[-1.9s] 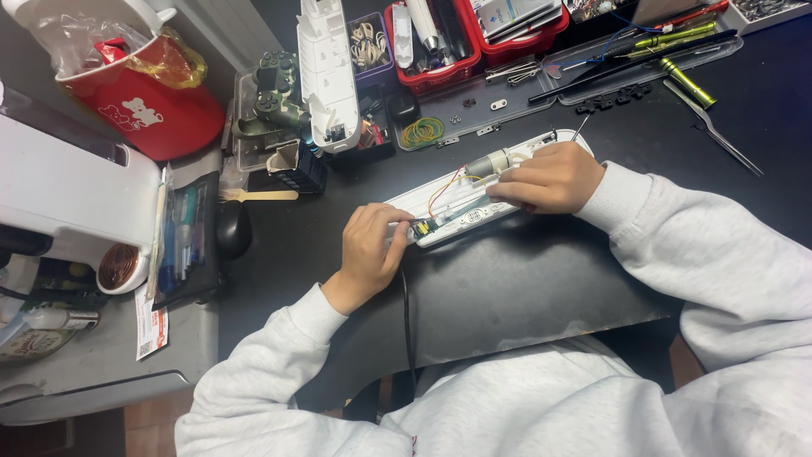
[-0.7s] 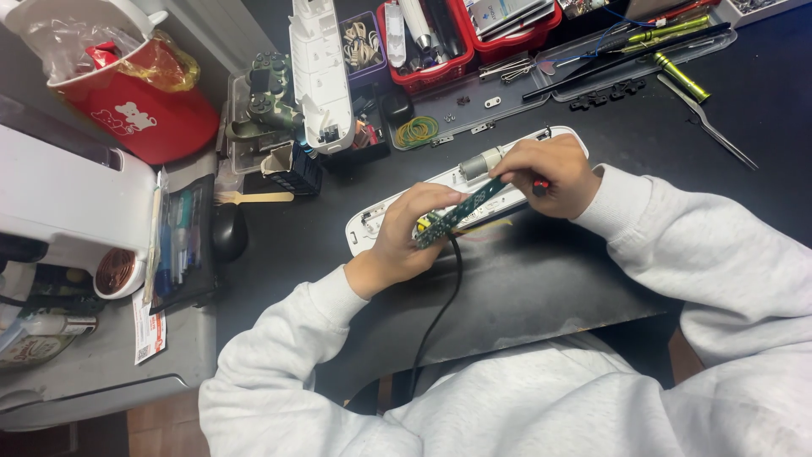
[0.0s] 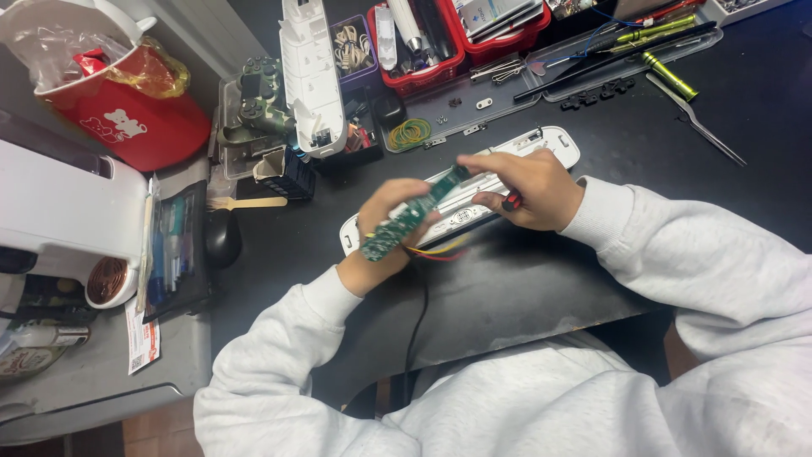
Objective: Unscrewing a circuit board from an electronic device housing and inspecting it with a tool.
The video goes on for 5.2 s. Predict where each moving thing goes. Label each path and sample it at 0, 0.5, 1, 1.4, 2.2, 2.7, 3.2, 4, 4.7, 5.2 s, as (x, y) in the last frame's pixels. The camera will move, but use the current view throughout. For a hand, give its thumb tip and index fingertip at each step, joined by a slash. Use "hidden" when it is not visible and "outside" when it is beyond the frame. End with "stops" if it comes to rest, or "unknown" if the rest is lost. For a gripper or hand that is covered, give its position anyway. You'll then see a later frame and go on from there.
green circuit board with wires: (414, 213) (422, 184) (419, 180) (421, 184) (422, 185) (419, 183) (416, 187) (412, 187) (428, 192) (430, 194)
red-handled screwdriver: (514, 198) (541, 170) (538, 172) (540, 176) (539, 177) (540, 178) (543, 181) (551, 108) (543, 113) (544, 114)
left hand: (439, 213)/(426, 188) (443, 194)/(439, 172) (437, 185)/(437, 170) (438, 185)/(440, 176) (442, 189)/(445, 181) (437, 185)/(439, 175) (438, 191)/(439, 181) (427, 191)/(428, 177) (445, 198)/(448, 186) (445, 198)/(449, 192)
right hand: (474, 191)/(461, 159) (473, 227)/(476, 210) (475, 224)/(474, 212) (471, 222)/(466, 212) (475, 228)/(457, 220) (479, 225)/(464, 212) (476, 227)/(467, 216) (543, 89)/(531, 100) (544, 110)/(532, 112) (547, 109)/(534, 114)

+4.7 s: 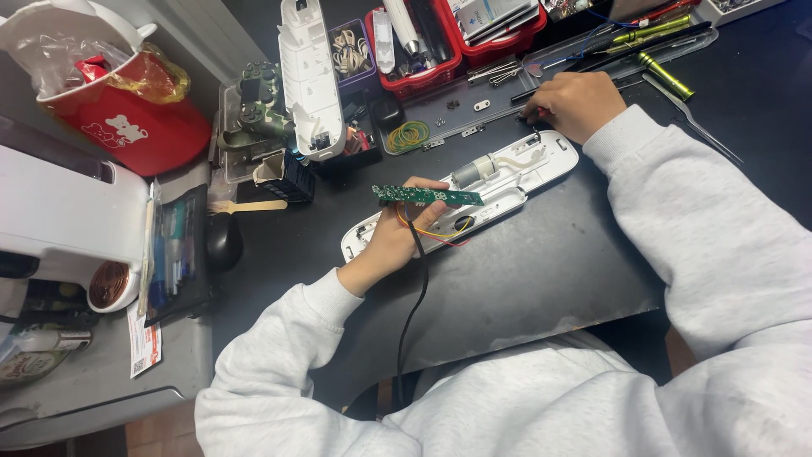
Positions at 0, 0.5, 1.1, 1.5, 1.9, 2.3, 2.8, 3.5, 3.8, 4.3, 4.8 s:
green circuit board with wires: (426, 196) (428, 198) (422, 203) (410, 216) (417, 212) (419, 215) (426, 216) (438, 195) (441, 198) (439, 214) (434, 211)
red-handled screwdriver: (540, 116) (541, 116) (545, 111) (552, 112) (546, 129) (555, 129) (573, 129) stops
left hand: (443, 202)/(446, 190) (443, 202)/(447, 195) (437, 207)/(443, 202) (426, 224)/(434, 215) (433, 224)/(435, 198) (436, 227)/(438, 199) (450, 229)/(448, 192) (422, 224)/(438, 184) (420, 218)/(431, 191) (440, 234)/(436, 215) (445, 221)/(445, 194)
right hand: (541, 113)/(529, 115) (544, 112)/(531, 116) (546, 105)/(533, 102) (543, 121)/(530, 115) (533, 134)/(530, 125) (530, 125)/(533, 124) (464, 226)/(455, 218) (476, 183)/(474, 189) (477, 192)/(477, 197) (475, 200)/(475, 206) (468, 210)/(467, 212)

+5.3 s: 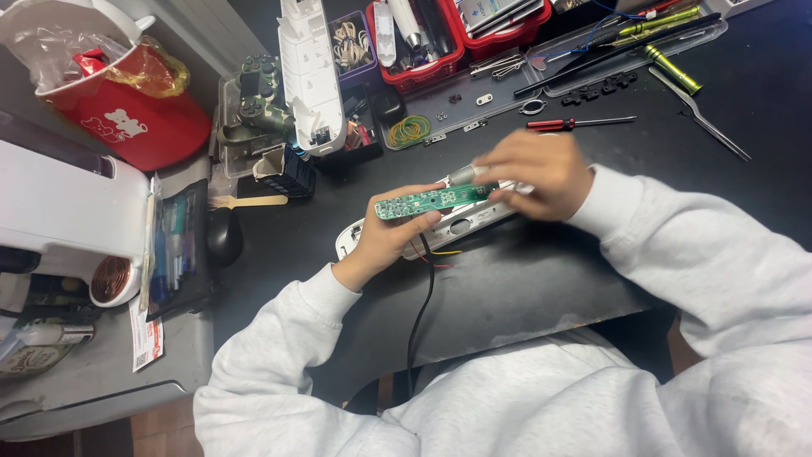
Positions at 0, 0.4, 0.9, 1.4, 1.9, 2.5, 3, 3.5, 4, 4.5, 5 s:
green circuit board with wires: (436, 199) (437, 199) (440, 199) (440, 199) (440, 200) (437, 202) (416, 200) (411, 196) (412, 195) (409, 186) (400, 176)
metallic lime-green cylindrical tool: (674, 70) (674, 70) (665, 64) (697, 32) (699, 23) (689, 29) (666, 25) stops
long metal tweezers: (699, 116) (699, 116) (699, 116) (699, 116) (699, 116) (699, 116) (672, 101) (623, 11) (551, 136) (477, 194) (474, 185)
left hand: (443, 214)/(443, 185) (438, 213)/(444, 189) (440, 214)/(446, 190) (440, 214)/(446, 190) (440, 214)/(446, 189) (436, 218)/(444, 190) (413, 215)/(421, 197) (408, 212)/(419, 188) (406, 212)/(423, 185) (405, 204)/(417, 178) (398, 192)/(404, 161)
right hand: (483, 193)/(476, 185) (665, 79)/(731, 69) (682, 82)/(706, 69) (697, 35)/(703, 20) (704, 25)/(690, 17) (680, 44)/(693, 34) (674, 96)/(704, 92) (629, 16)/(628, 17) (531, 123)/(506, 134) (465, 197)/(467, 197) (457, 174)/(472, 177)

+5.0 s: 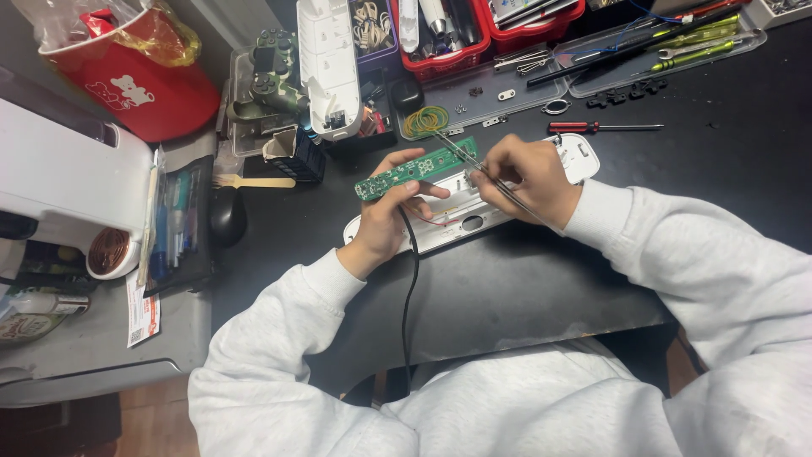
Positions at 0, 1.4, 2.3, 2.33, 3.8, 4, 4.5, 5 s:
green circuit board with wires: (417, 169) (420, 178) (414, 189) (413, 190) (392, 183) stops
long metal tweezers: (499, 184) (492, 202) (489, 208) (487, 209) (465, 183) (464, 191) (469, 196) (474, 198)
left hand: (415, 185)/(422, 153) (419, 190)/(432, 157) (439, 192)/(446, 156) (438, 191)/(446, 157) (414, 179)/(421, 160) stops
right hand: (477, 171)/(492, 175) (475, 193)/(502, 211) (476, 195)/(498, 219) (474, 195)/(496, 219) (454, 175)/(472, 185) (448, 180)/(472, 194) (452, 187)/(472, 193) (457, 190)/(472, 196)

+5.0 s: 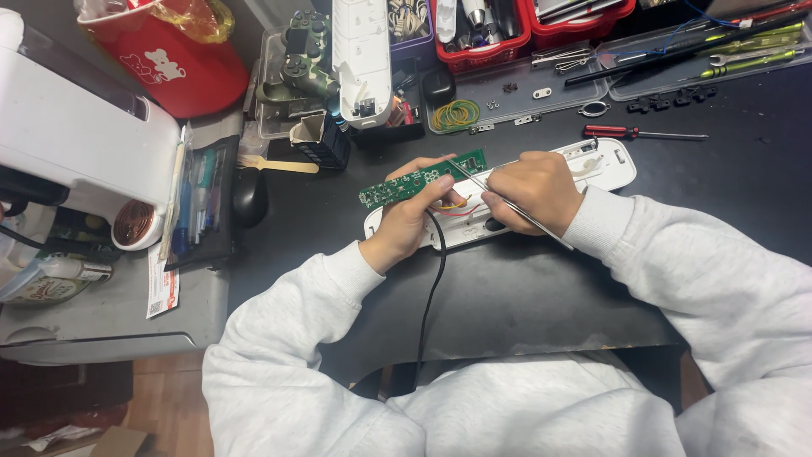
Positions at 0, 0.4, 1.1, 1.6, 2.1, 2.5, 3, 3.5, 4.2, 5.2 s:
left hand: (446, 178)/(453, 160) (448, 180)/(455, 158) (450, 179)/(457, 158) (456, 179)/(467, 171) (456, 177)/(469, 170) (449, 173)/(463, 165) (450, 177)/(462, 167) (456, 179)/(467, 166) (456, 186)/(472, 192) (456, 188)/(472, 192)

